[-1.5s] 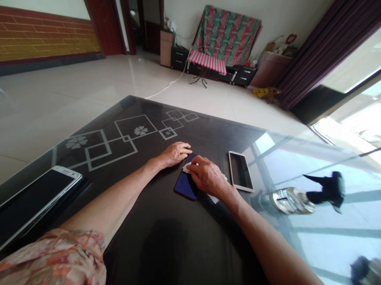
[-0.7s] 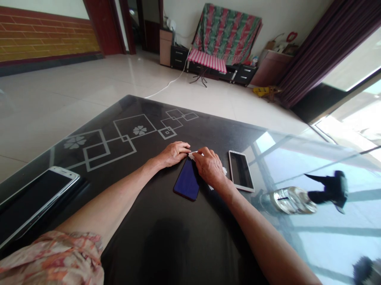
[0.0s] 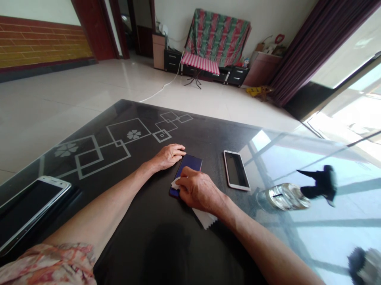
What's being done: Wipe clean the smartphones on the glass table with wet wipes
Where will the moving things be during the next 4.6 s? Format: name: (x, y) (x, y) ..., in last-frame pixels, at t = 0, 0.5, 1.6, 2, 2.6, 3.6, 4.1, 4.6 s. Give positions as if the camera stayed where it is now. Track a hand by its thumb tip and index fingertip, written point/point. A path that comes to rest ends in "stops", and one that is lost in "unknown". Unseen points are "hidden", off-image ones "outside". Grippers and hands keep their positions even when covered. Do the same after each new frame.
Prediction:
white wet wipe: (199, 207) (210, 190) (199, 197) (201, 168) (201, 166) (202, 163) (198, 181) (195, 183)
right hand: (183, 186)/(180, 189) (199, 173)/(198, 178) (185, 187)/(182, 191) (190, 164)/(186, 162) (189, 167)/(182, 165) (192, 164)/(184, 162) (186, 182)/(177, 182) (186, 186)/(174, 184)

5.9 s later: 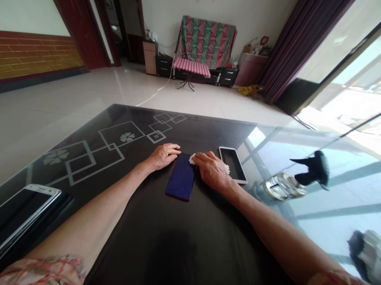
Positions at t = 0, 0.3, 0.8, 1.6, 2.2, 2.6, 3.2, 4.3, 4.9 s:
white wet wipe: (209, 165) (203, 184) (202, 164) (200, 164) (189, 183) (198, 162) (196, 162) (202, 160) (214, 166)
right hand: (199, 164)/(191, 163) (186, 187)/(183, 189) (195, 165)/(185, 162) (191, 167)/(182, 162) (179, 191)/(168, 187) (190, 166)/(179, 160) (188, 169)/(178, 166) (192, 161)/(182, 161) (201, 167)/(195, 173)

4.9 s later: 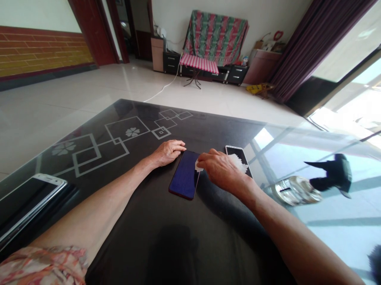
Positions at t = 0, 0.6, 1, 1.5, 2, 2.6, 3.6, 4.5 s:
white wet wipe: (220, 165) (215, 163) (213, 182) (213, 163) (203, 188) (198, 177) (195, 181) (197, 175)
right hand: (206, 165)/(200, 172) (204, 162)/(194, 164) (200, 187)/(195, 194) (204, 162)/(194, 163) (189, 191)/(184, 194) (188, 180)/(179, 180) (179, 186)/(176, 188) (186, 178)/(177, 180)

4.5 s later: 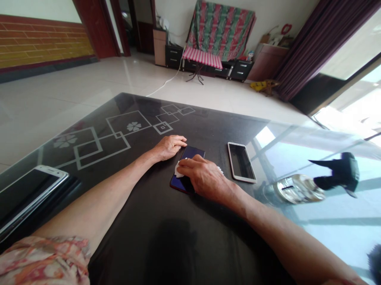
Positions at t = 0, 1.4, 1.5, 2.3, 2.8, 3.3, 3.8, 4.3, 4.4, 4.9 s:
white wet wipe: (198, 171) (215, 182) (215, 173) (206, 156) (205, 158) (204, 162) (197, 180) (209, 162) (206, 165) (203, 169)
right hand: (188, 173)/(179, 175) (196, 183)/(195, 189) (199, 174)/(197, 180) (203, 156)/(192, 156) (203, 159)/(191, 158) (201, 162)/(188, 159) (190, 182)/(179, 179) (204, 163)/(193, 157) (201, 166)/(190, 161) (194, 171)/(183, 166)

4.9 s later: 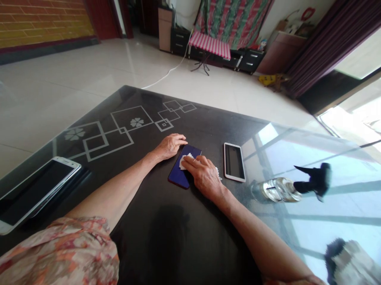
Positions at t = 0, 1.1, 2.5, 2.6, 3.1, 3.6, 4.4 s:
white wet wipe: (198, 167) (200, 154) (195, 178) (202, 178) (201, 182) (197, 182) (212, 176)
right hand: (189, 169)/(181, 163) (191, 155)/(182, 153) (182, 181)/(174, 183) (191, 179)/(183, 184) (192, 185)/(181, 191) (186, 187)/(178, 192) (202, 179)/(192, 184)

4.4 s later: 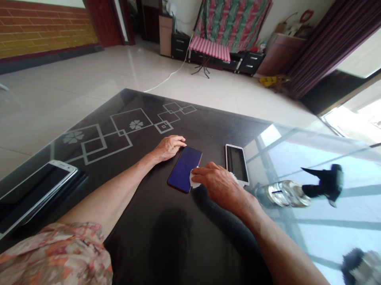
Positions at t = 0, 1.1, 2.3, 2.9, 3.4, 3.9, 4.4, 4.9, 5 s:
white wet wipe: (214, 179) (211, 166) (197, 161) (196, 162) (197, 164) (198, 173) (195, 171) stops
left hand: (177, 145)/(186, 147) (177, 145)/(186, 147) (178, 145)/(187, 148) (178, 145)/(187, 148) (178, 145)/(187, 148) (177, 146)/(186, 148) (179, 143)/(186, 144) (196, 158)/(187, 152) (199, 162)/(188, 153)
right hand: (203, 183)/(192, 188) (207, 168)/(193, 164) (190, 160)/(181, 158) (193, 161)/(182, 158) (196, 158)/(189, 156) (194, 159)/(190, 159) (195, 159)/(187, 157) (212, 159)/(206, 154) (215, 162)/(208, 156)

